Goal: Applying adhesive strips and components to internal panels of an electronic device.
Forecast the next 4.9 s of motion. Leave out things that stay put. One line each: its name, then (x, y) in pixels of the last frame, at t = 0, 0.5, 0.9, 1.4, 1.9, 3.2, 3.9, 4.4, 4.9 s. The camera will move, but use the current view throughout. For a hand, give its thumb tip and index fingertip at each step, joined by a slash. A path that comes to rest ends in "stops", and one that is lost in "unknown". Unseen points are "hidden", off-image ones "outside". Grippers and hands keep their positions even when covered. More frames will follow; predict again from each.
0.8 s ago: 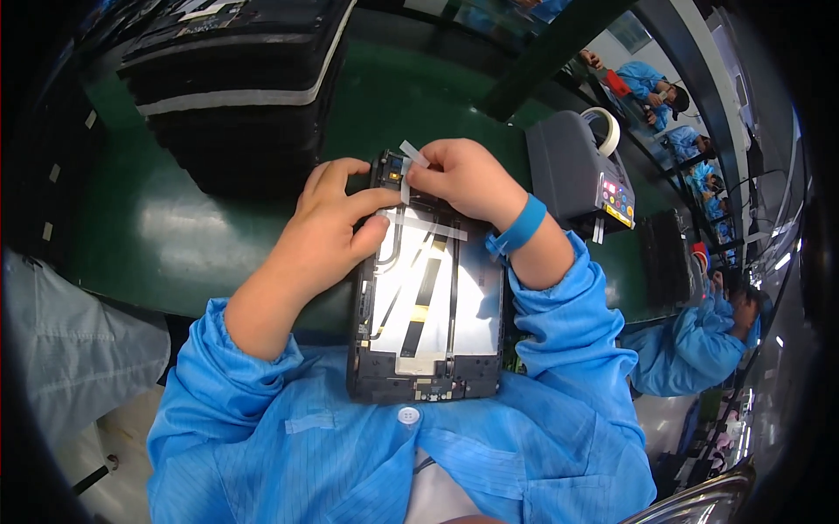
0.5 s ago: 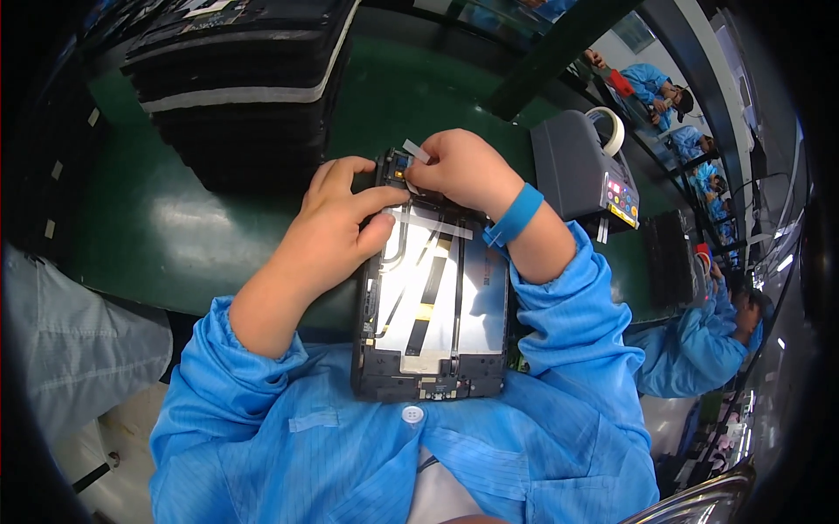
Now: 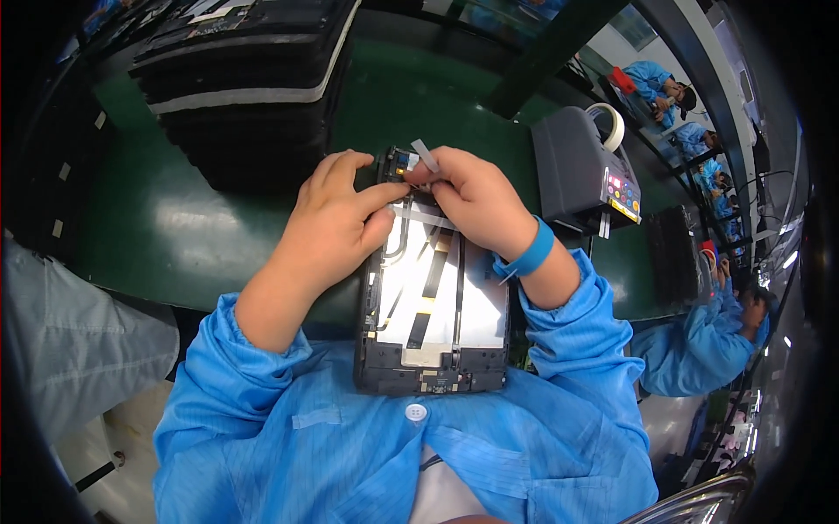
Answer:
open tablet panel with silver back: (434, 278) (438, 278) (464, 278) (430, 284) (415, 276) (402, 280) (433, 272) outside outside
translucent tape strip: (408, 187) (414, 171) (414, 171) (414, 171) hidden hidden (455, 157) hidden hidden
translucent tape strip: (425, 155) (450, 229) (475, 311) (541, 228) (508, 152) (469, 198) (530, 197) hidden hidden
left hand: (377, 216)/(394, 189) (396, 249)/(400, 203) (455, 317)/(460, 306) (494, 238)/(511, 209) (456, 232)/(478, 213) (466, 210)/(462, 196) (400, 381)/(348, 233) unknown
right hand: (437, 187)/(418, 176) (430, 245)/(415, 217) (482, 310)/(487, 283) (534, 256)/(536, 236) (493, 193)/(509, 163) (472, 211)/(481, 206) (517, 355)/(526, 262) outside (578, 176)/(575, 119)

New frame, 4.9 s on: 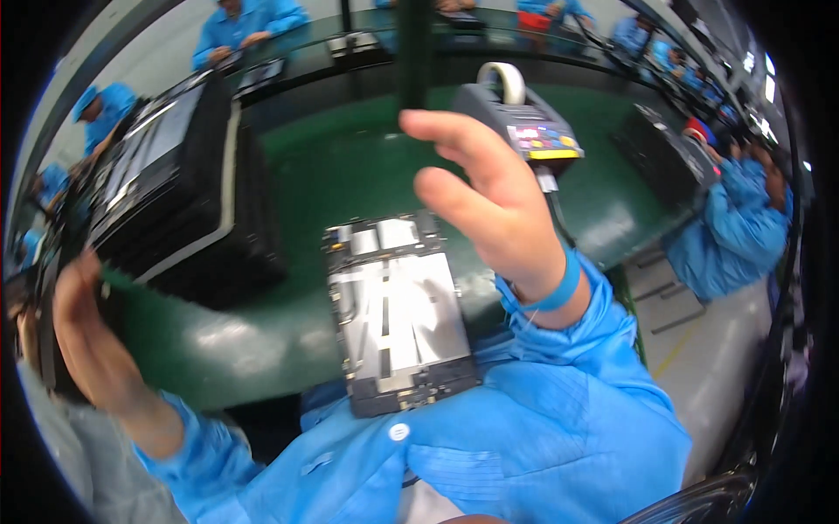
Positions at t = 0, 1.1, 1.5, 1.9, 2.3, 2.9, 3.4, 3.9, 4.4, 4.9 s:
open tablet panel with silver back: (397, 312) (397, 312) (397, 312) (413, 310) (420, 309) stops
long translucent tape strip: hidden (449, 340) (450, 343) (375, 281) (350, 283) stops
translucent tape strip: hidden hidden hidden hidden (322, 223) (344, 219) (332, 232) (358, 257) (364, 239) (361, 244)
translucent tape strip: hidden hidden hidden (435, 224) (334, 211) (346, 196) (351, 205) (356, 215) (365, 211) (359, 200)
left hand: (67, 332)/(77, 271) (416, 337)/(404, 339) (413, 348)/(405, 342) (349, 297)/(343, 280) (346, 287)/(343, 268) (351, 287)/(349, 257) (348, 289)/(351, 259) (348, 289)/(351, 263) (349, 290)/(357, 259) (349, 287)/(354, 254)
right hand: (420, 181)/(418, 120) (434, 353)/(438, 351) (438, 334)/(436, 324) (421, 278)/(420, 252) (361, 244)/(342, 220) (368, 240)/(362, 219) (356, 254)/(351, 248) (360, 243)/(360, 241) (368, 229)/(378, 229) (380, 232)/(360, 221)

